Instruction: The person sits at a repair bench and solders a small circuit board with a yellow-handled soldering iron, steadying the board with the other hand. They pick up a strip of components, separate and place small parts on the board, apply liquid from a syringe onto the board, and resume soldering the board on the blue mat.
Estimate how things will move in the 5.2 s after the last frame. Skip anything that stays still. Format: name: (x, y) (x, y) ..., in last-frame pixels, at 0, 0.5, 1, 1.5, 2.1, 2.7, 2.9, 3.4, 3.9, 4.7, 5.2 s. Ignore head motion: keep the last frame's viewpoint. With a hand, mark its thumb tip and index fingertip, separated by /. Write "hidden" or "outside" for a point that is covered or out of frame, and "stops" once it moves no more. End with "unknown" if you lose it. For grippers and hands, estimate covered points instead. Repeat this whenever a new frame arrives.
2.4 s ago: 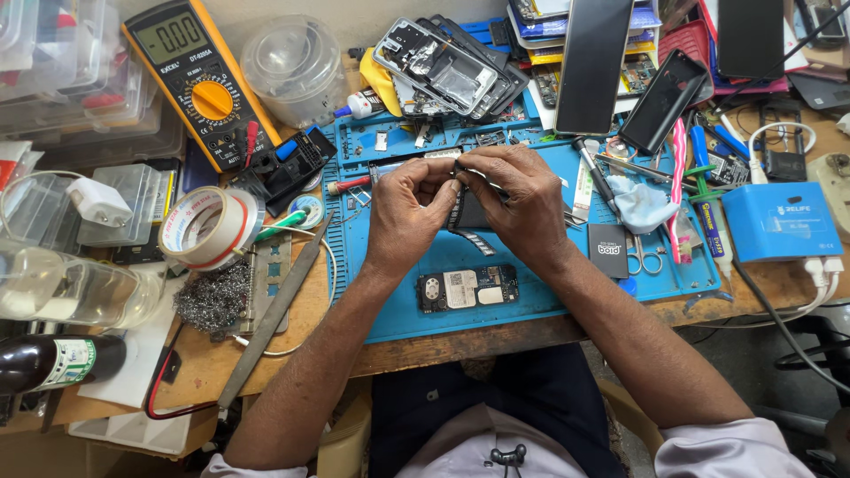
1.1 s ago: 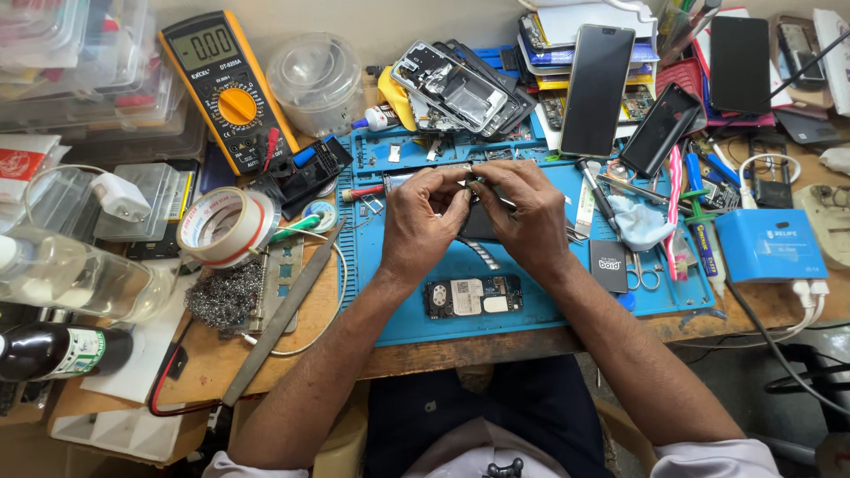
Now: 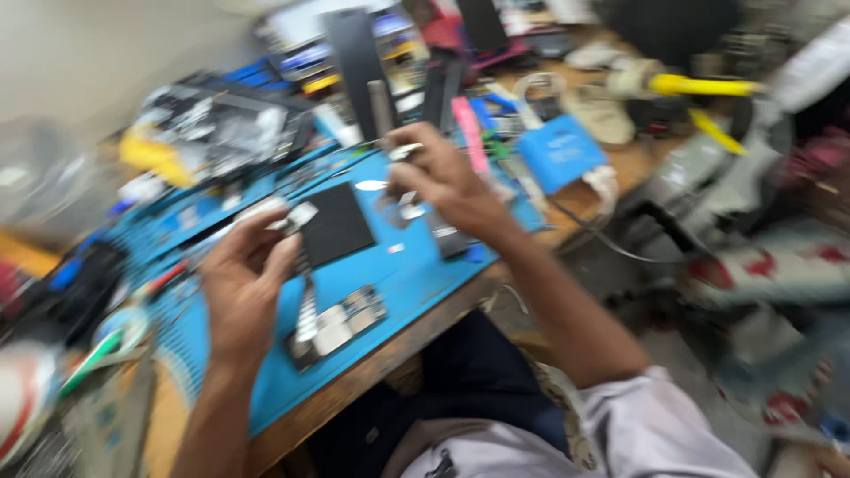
strip of small components: (307, 295) (246, 256) (264, 271) (307, 279) (313, 274) (320, 272) (320, 268) stops
small thin metal blade: (371, 185) (371, 185) (371, 185) (371, 185) (371, 185) (316, 205) (316, 204) (318, 207) (317, 208) (315, 213) (317, 215)
left hand: (292, 241)/(285, 216) (247, 230)/(239, 213) (248, 239)/(241, 215) (293, 231)/(284, 206) (307, 229)/(297, 204) (311, 232)/(303, 210) (309, 231)/(302, 210) (311, 232)/(304, 211) (311, 233)/(305, 214) (316, 237)/(312, 218) (315, 238)/(314, 220)
right hand: (397, 174)/(387, 152) (365, 208)/(361, 169) (393, 238)/(387, 221) (406, 184)/(394, 175) (378, 173)/(362, 170) (326, 189)/(331, 184) (328, 189)/(333, 191) (327, 192)/(332, 194) (326, 193)/(331, 195) (325, 200)/(324, 198) (325, 205)/(326, 205)

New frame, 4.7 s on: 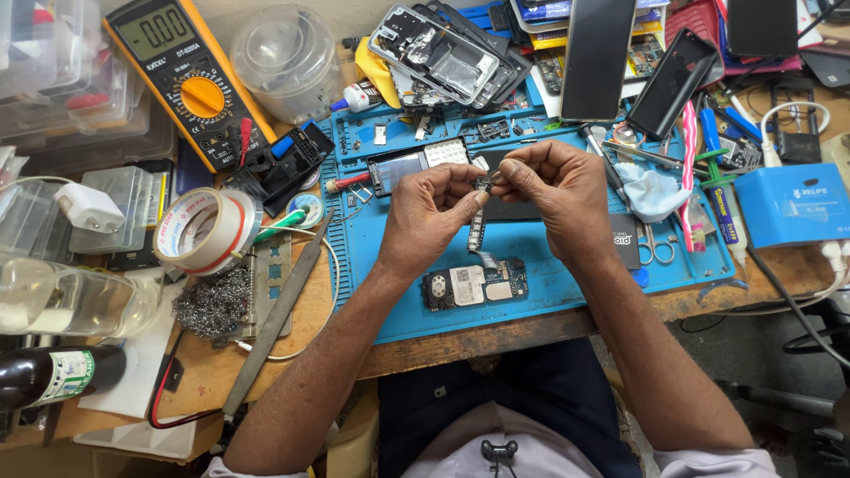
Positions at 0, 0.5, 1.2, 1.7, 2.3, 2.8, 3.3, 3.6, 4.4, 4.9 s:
strip of small components: (477, 228) (477, 225) (480, 209) (482, 218) (482, 224) (483, 225) (481, 227) (481, 225) (478, 225) (475, 230)
small thin metal blade: (493, 174) (494, 176) (492, 184) (506, 175) (501, 173) (497, 177) (497, 179) (501, 177) (494, 183) (545, 187)
left hand: (485, 197)/(487, 178) (484, 197)/(487, 180) (478, 189)/(471, 170) (483, 193)/(482, 172) stops
right hand: (509, 165)/(507, 163) (507, 170)/(507, 170) (505, 183)/(502, 177) (528, 165)/(527, 161) (520, 165)/(521, 165) (515, 169)/(515, 165) (515, 171)/(514, 169) (521, 166)/(520, 166) (511, 177)/(510, 172) (558, 166)/(557, 148)

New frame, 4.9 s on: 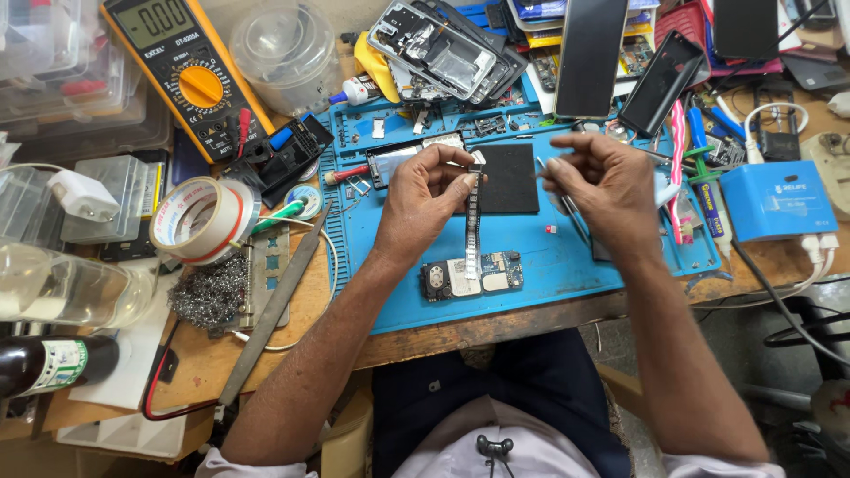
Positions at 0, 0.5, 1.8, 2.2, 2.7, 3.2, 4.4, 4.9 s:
strip of small components: (471, 223) (474, 224) (482, 217) (479, 217) (458, 220) (437, 224) (446, 180) (446, 180)
left hand: (475, 180)/(474, 167) (480, 187)/(477, 165) (469, 173)/(474, 157) (473, 172)/(471, 153) (480, 188)/(493, 163) (441, 137)/(444, 130) (262, 120)/(239, 94) (470, 291)/(467, 256)
right hand: (553, 161)/(551, 144) (486, 182)/(482, 155) (485, 185)/(484, 174) (487, 189)/(478, 171) (523, 198)/(488, 179) (499, 202)/(491, 169) (498, 150)/(498, 137) (746, 324)/(748, 315)

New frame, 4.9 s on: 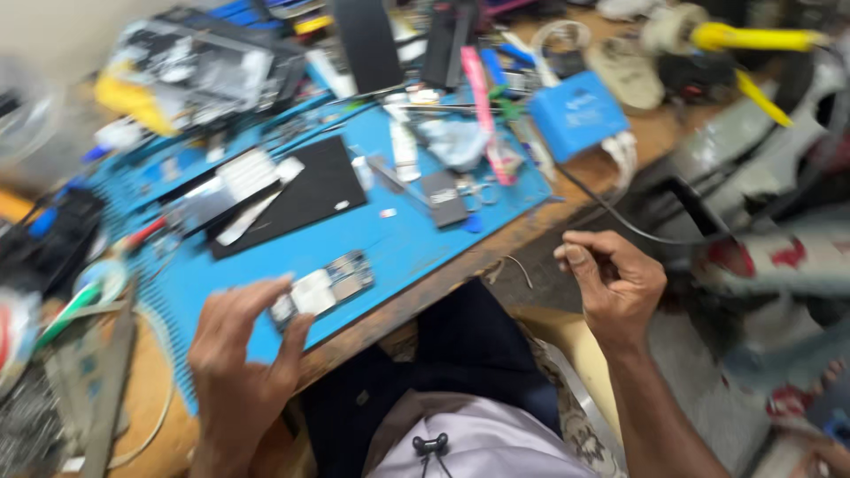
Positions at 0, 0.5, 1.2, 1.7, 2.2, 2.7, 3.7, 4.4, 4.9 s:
purple syringe with green plunger: (521, 130) (521, 130) (521, 130) (491, 150) (453, 174) (413, 219) stops
left hand: (307, 312)/(282, 280) (276, 322)/(239, 301) (266, 325)/(228, 303) (264, 326)/(227, 302) (324, 321)/(282, 269) (323, 320)/(289, 273) stops
right hand: (573, 241)/(573, 232) (519, 202)/(523, 188) (483, 61)/(476, 47) (511, 130)/(510, 97) (488, 162)/(514, 112) (432, 214)/(466, 167) (430, 216)/(463, 174) stops

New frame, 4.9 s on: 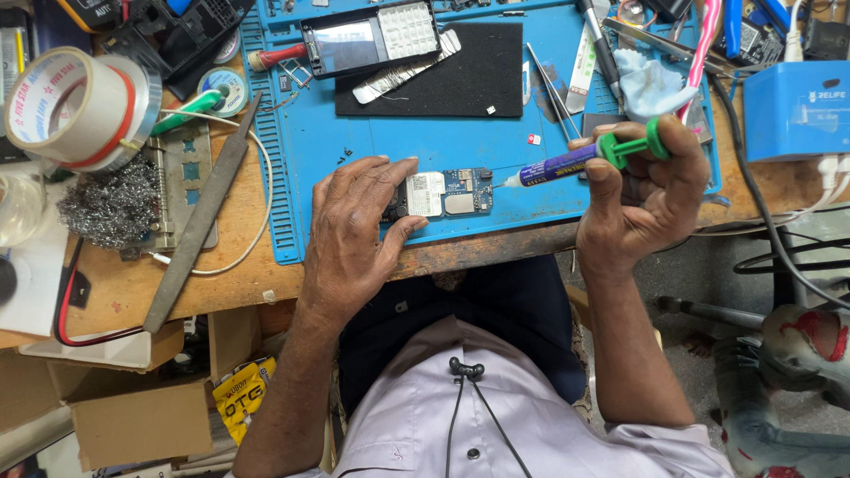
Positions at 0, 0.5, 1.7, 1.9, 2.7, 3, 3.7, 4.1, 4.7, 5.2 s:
purple syringe with green plunger: (574, 162) (714, 84) (736, 139) stops
yellow-handled soldering iron: outside outside outside outside outside outside (721, 172) (741, 148) (603, 151) (586, 113)
left hand: (425, 224)/(412, 162) (416, 219)/(408, 159) (411, 223)/(394, 158) (414, 224)/(396, 158) (421, 223)/(404, 155) (420, 222)/(411, 158) (425, 220)/(429, 166) (286, 151)/(277, 138) (383, 105)/(385, 83) (392, 92)/(388, 93)
right hand: (599, 161)/(666, 131) (720, 53)/outside outside outside outside (835, 336)/outside (770, 164)/(734, 170) (769, 153)/(743, 160) (610, 141)/(611, 133) (589, 102)/(581, 95)

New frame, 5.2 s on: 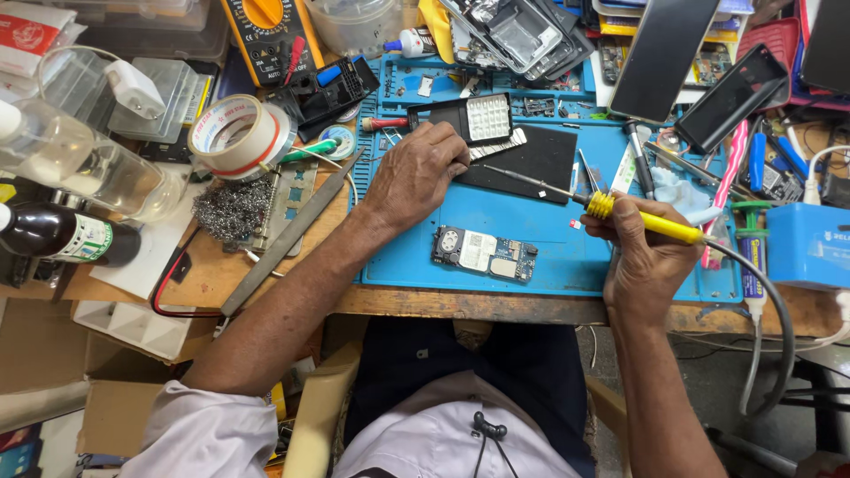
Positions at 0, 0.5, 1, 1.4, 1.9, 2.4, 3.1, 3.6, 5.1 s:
yellow-handled soldering iron: (622, 212) (618, 213) (617, 211) (615, 211) (613, 211) (718, 232) (751, 311) (693, 335) (680, 334)
left hand: (461, 167)/(458, 167) (463, 168)/(459, 168) (463, 169)/(460, 169) (463, 168)/(460, 168) (467, 170)/(463, 169) (470, 171)/(466, 162) (473, 281)/(484, 236) (470, 284)/(487, 242) (470, 285)/(487, 242)
right hand: (624, 203)/(618, 197) (620, 203)/(614, 195) (619, 204)/(614, 193) (619, 203)/(615, 193) (616, 205)/(612, 193) (763, 222)/(716, 229) (774, 318)/(764, 310) (687, 322)/(695, 312) (674, 322)/(682, 313)

